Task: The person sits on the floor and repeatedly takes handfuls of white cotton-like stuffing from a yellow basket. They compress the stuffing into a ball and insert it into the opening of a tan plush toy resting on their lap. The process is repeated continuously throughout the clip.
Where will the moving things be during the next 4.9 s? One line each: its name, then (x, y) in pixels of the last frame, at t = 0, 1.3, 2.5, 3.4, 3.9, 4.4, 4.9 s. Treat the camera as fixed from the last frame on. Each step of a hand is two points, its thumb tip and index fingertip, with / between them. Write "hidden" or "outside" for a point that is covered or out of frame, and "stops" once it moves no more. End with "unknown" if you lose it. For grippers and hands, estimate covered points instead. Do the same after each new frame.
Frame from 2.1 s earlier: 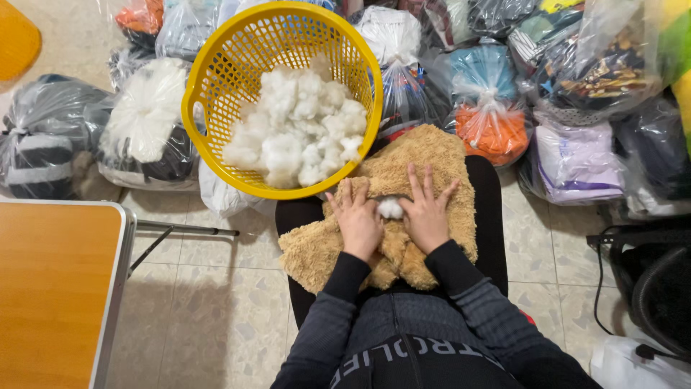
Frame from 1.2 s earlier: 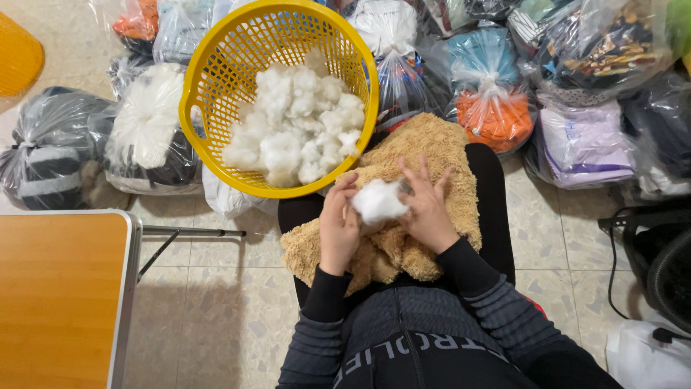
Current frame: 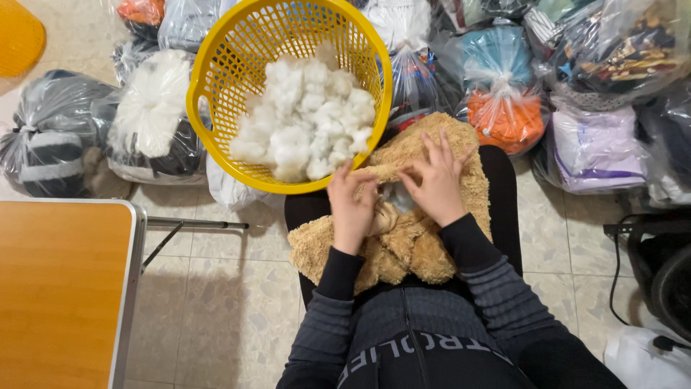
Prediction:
white stuffing clump: hidden (406, 198) (404, 205) (365, 180) hidden hidden hidden
white stuffing clump: hidden hidden hidden hidden (394, 191) (394, 191) (399, 204)
left hand: (373, 184)/(372, 178) (411, 208)/(393, 190) (380, 223)/(385, 222) (369, 195)/(360, 173) (330, 154)/(312, 136) (390, 204)/(379, 186) (403, 217)/(404, 187)
right hand: (399, 176)/(406, 177) (419, 197)/(417, 200) (424, 214)/(415, 216) (405, 208)/(410, 194) (397, 210)/(408, 192) (408, 189)/(414, 190) (408, 211)/(409, 213)

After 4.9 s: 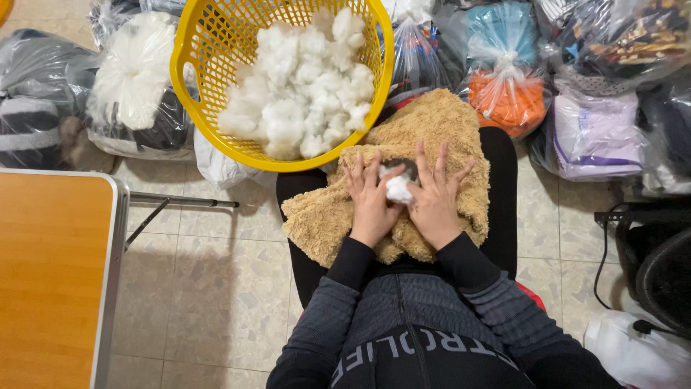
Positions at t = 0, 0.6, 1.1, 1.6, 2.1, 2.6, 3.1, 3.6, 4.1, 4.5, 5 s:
white stuffing clump: (397, 188) (354, 164) hidden hidden hidden hidden hidden hidden hidden hidden hidden
white stuffing clump: hidden hidden hidden hidden hidden hidden (393, 178) (401, 203) (393, 188) (371, 150) hidden
left hand: (401, 201)/(404, 170) (369, 174)/(359, 160) (350, 153)/(316, 129) (381, 190)/(375, 173) (380, 192)/(374, 174) (378, 193)/(371, 175) (383, 191)/(376, 173) (400, 200)/(405, 168) (382, 187)/(382, 177) (368, 162)/(354, 148) (319, 133)/(268, 122)
right hand: (406, 195)/(407, 197) (399, 186)/(401, 172) (395, 181)/(400, 171) (398, 162)/(405, 161) (400, 172)/(405, 173) (382, 181)/(369, 158) (410, 182)/(410, 185) (412, 183)/(412, 190) (403, 199)/(409, 151) (387, 196)/(394, 173) (395, 188)/(403, 179)

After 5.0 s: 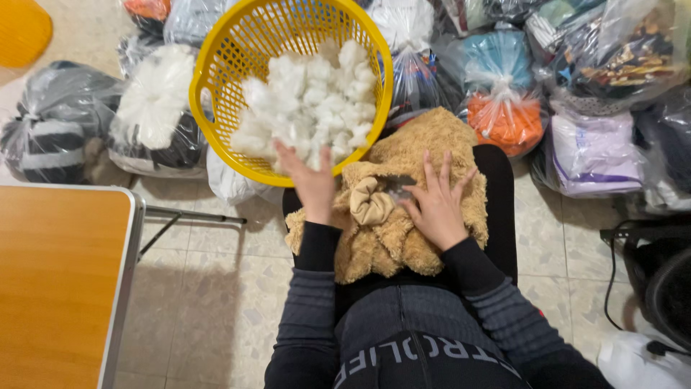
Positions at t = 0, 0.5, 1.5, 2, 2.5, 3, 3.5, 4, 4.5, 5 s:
white stuffing clump: hidden hidden (401, 191) (401, 196) (398, 198) (395, 195) (400, 202) (398, 200) (392, 205) (387, 196)
left hand: (327, 149)/(280, 140) (395, 197)/(381, 174) (393, 206)/(390, 170) (387, 207)/(388, 207) (370, 210)/(374, 210) (381, 223)/(378, 188) (379, 217)/(388, 208) (370, 214)/(381, 203) (354, 219)/(366, 202) (378, 219)/(366, 179)
right hand: (400, 202)/(407, 193) (417, 170)/(424, 169) (417, 193)/(414, 199) (412, 202)/(403, 201) (420, 205)/(421, 168) (404, 207)/(406, 196) (403, 217)/(401, 206) (411, 195)/(399, 179) (424, 204)/(414, 209) (405, 209)/(401, 204)

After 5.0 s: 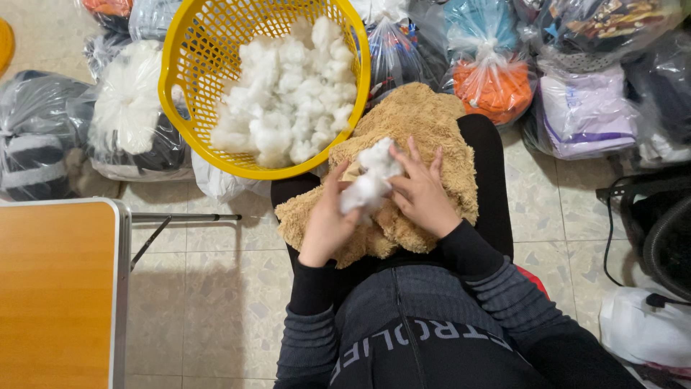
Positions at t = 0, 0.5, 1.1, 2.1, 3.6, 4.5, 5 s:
white stuffing clump: (368, 182) (290, 131) hidden hidden hidden hidden hidden
left hand: (361, 206)/(345, 166) (297, 142)/(285, 138) (357, 174)/(352, 159) (366, 184)/(372, 180) (374, 181)/(370, 165) (379, 172)/(378, 161) (398, 172)/(401, 158)
right hand: (389, 193)/(384, 188) (382, 196)/(384, 184) (383, 178)/(383, 155) (395, 179)/(383, 144) (394, 183)/(389, 154) (397, 174)/(398, 154) (420, 161)/(429, 160)

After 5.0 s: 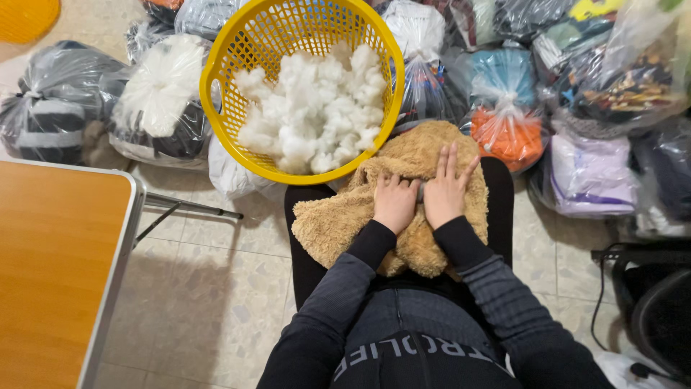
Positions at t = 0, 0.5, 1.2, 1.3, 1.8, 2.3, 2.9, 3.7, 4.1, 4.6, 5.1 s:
white stuffing clump: (408, 183) (409, 182) (385, 181) (384, 181) (361, 154) (318, 143) (324, 142) hidden hidden hidden hidden
left hand: (411, 196)/(415, 183) (394, 197)/(400, 189) (376, 183)/(372, 175) (374, 181)/(371, 172) (347, 158)/(343, 152) (303, 147)/(305, 147) (303, 125)/(302, 127) (300, 107)/(311, 88) (322, 111)/(314, 74) (354, 144)/(349, 124) (393, 184)/(391, 169)
right hand: (432, 189)/(441, 190) (426, 194)/(421, 192) (397, 197)/(387, 166) (392, 197)/(388, 175) (377, 158)/(369, 142) (358, 180)/(362, 168) (348, 156)/(346, 132) (346, 95)/(332, 85) (353, 102)/(337, 70) (376, 140)/(376, 100) (413, 162)/(412, 152)

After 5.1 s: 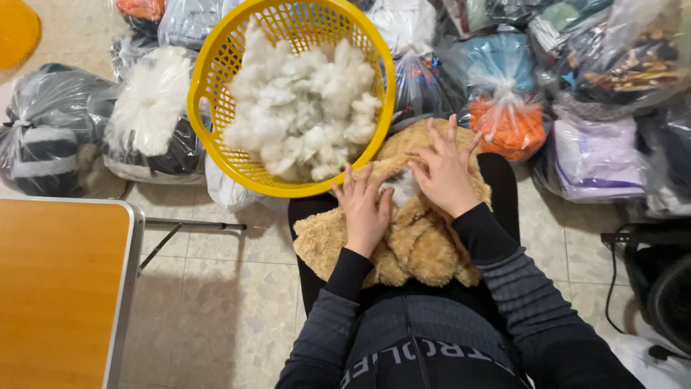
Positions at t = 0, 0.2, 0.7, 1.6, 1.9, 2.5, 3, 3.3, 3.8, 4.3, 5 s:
tan plush toy: (406, 207) (409, 210) (418, 212) stops
white stuffing clump: (401, 189) (404, 193) (422, 199) (416, 208) (409, 211) (395, 201) (399, 197) (405, 200) (371, 190) (351, 180) (331, 155)
left hand: (391, 191)/(387, 176) (395, 205)/(388, 191) (426, 216)/(415, 193) (400, 215)/(398, 209) (410, 220)/(412, 218) (376, 212)/(383, 200) (389, 210)/(371, 185) (409, 219)/(409, 192) (351, 193)/(342, 174) (316, 167)/(279, 150) (303, 154)/(298, 158)
right hand: (410, 167)/(408, 157) (409, 189)/(412, 176) (434, 198)/(441, 190) (434, 221)/(422, 219) (411, 227)/(406, 222) (408, 233)/(424, 179) (420, 214)/(419, 198) (412, 217)/(414, 204) (410, 209)/(412, 199) (406, 211)/(410, 188) (406, 211)/(414, 184)

